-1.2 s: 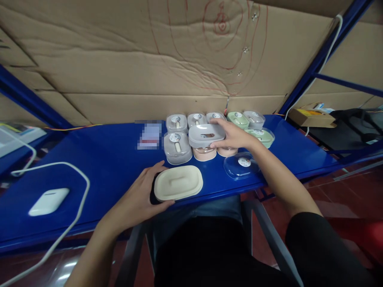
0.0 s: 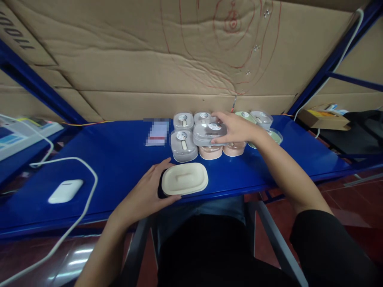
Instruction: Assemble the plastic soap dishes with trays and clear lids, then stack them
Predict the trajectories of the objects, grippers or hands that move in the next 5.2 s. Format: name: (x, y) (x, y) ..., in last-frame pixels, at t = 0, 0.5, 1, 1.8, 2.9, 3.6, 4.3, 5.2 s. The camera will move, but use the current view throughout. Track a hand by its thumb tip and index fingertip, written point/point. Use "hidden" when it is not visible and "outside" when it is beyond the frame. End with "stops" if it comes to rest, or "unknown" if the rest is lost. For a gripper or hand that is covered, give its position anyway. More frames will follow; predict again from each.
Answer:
grey slotted soap dish body: (210, 136) (210, 135) (208, 139) (185, 178) (193, 108) (191, 114) stops
clear lid with sticker: (210, 129) (210, 128) (209, 134) (186, 174) (193, 103) (191, 108) stops
peach lidded soap dish: (211, 150) (211, 150) (211, 150) (211, 150) (211, 150) (211, 150) (208, 150) (223, 112)
left hand: (180, 194)/(174, 166) (179, 194)/(174, 166) (181, 193)/(174, 165) (186, 193)/(174, 157) (177, 134)/(170, 121) (195, 157)/(188, 135) (193, 162)/(187, 137) (193, 160)/(186, 136)
right hand: (210, 144)/(207, 118) (211, 143)/(207, 117) (210, 156)/(202, 124) (192, 197)/(180, 160) (186, 117)/(199, 100) (178, 108)/(197, 105) (213, 169)/(196, 137) (221, 128)/(216, 98)

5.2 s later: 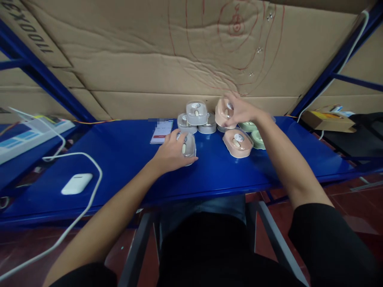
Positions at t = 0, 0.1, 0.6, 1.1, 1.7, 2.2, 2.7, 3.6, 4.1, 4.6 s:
grey lidded soap dish: (186, 147) (186, 147) (188, 146) (186, 149) (186, 149) (186, 149) (188, 149) (209, 90) (199, 96) (196, 98)
peach lidded soap dish: (226, 112) (224, 110) (218, 112) stops
peach lidded soap dish: (238, 143) (238, 143) (238, 143) (234, 140) (238, 110) stops
left hand: (196, 158)/(189, 135) (196, 158)/(190, 135) (198, 158)/(188, 135) (189, 131)/(182, 121) (195, 123)/(188, 113) (194, 123)/(186, 115) (205, 147)/(188, 131) (214, 105)/(202, 82) (226, 106)/(215, 95) (222, 106)/(207, 93)
right hand: (224, 128)/(219, 98) (222, 122)/(219, 97) (218, 123)/(217, 99) (225, 151)/(238, 131) (231, 111)/(242, 107) (242, 102)/(246, 105) (245, 98)/(241, 100) (255, 115)/(260, 112) (239, 128)/(247, 115) (240, 128)/(245, 106)

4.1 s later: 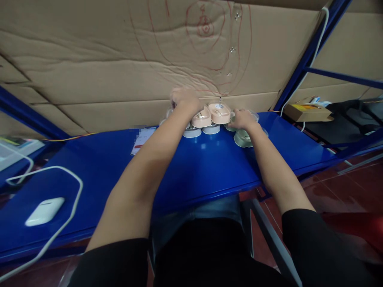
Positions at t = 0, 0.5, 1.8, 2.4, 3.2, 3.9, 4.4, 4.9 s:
grey lidded soap dish: (180, 100) (176, 103) (211, 137) (193, 153) (165, 149) stops
grey slotted soap dish body: (253, 118) (253, 118) (248, 118) (256, 104) (206, 161) (202, 156) (205, 160) (199, 163)
cream soap dish tray: hidden hidden hidden hidden (208, 162) (204, 157) (205, 161) (199, 162)
clear lid with sticker: (253, 115) (253, 115) (248, 114) (256, 100) (205, 157) (201, 153) (204, 156) (219, 142)
left hand: (209, 108)/(197, 97) (204, 108)/(188, 97) (213, 150)/(206, 126) (190, 165)/(194, 143) (205, 175)/(198, 141) (200, 171)/(195, 141) (203, 176)/(195, 143) (194, 178)/(192, 147)
right hand: (226, 128)/(232, 114) (227, 128)/(229, 105) (245, 116)/(256, 107) (250, 108)/(266, 98) (221, 171)/(201, 147) (210, 171)/(196, 144) (215, 174)/(197, 146) (221, 155)/(217, 134)

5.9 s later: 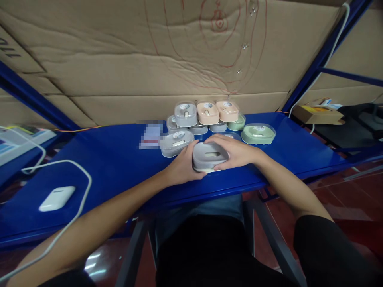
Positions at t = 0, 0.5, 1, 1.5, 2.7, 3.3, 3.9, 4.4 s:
grey slotted soap dish body: (210, 156) (240, 163) (237, 162) (237, 162) (236, 156) (209, 157) (219, 151) (196, 95)
cream soap dish tray: (208, 168) (201, 162) (197, 161) (199, 160) (200, 159) (210, 159) (218, 153) hidden
clear lid with sticker: (228, 137) (228, 137) (226, 138) (238, 137) (235, 151) (209, 152) (219, 147) (195, 91)
left hand: (205, 174)/(201, 141) (193, 176)/(195, 148) (191, 175)/(193, 151) (192, 174)/(194, 150) (195, 174)/(194, 146) (205, 175)/(200, 141) (206, 165)/(198, 134) (197, 150)/(190, 134)
right hand: (213, 171)/(201, 145) (245, 179)/(232, 150) (225, 145)/(223, 131) (239, 154)/(229, 126) (241, 172)/(227, 142) (215, 172)/(199, 143) (223, 169)/(216, 132) (188, 100)/(204, 89)

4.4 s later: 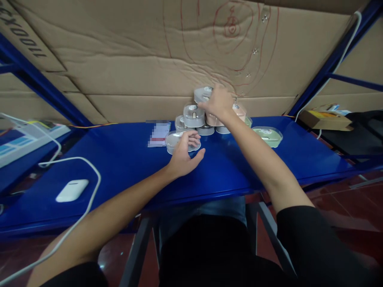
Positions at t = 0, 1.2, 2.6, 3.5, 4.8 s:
grey lidded soap dish: (181, 141) (188, 143) (195, 142) stops
grey slotted soap dish body: (205, 96) (206, 104) stops
green slotted soap dish body: (267, 137) (262, 138) (221, 161) (220, 163) (265, 165)
cream soap dish tray: hidden (262, 140) (220, 164) (219, 164) (217, 162)
clear lid with sticker: (267, 132) (263, 134) (221, 156) (237, 149) (242, 147)
left hand: (204, 150)/(198, 135) (193, 153)/(189, 136) (218, 179)/(211, 144) (216, 181)/(212, 147) (211, 175)/(212, 149)
right hand: (197, 101)/(213, 91) (262, 150)/(259, 130) (225, 177)/(214, 144) (233, 173)/(223, 139) (268, 180)/(258, 149)

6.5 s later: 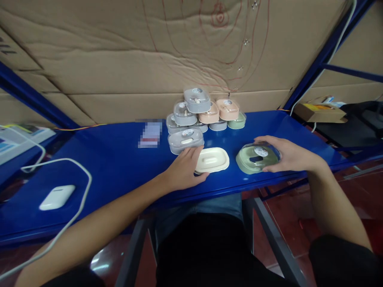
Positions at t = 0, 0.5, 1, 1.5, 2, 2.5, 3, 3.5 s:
green slotted soap dish body: (257, 159) (253, 158) (250, 158) (247, 158) (245, 158) (246, 155) (220, 155) (209, 159)
clear lid with sticker: (259, 154) (255, 153) (252, 153) (249, 152) (247, 154) (247, 150) (221, 149) (210, 153)

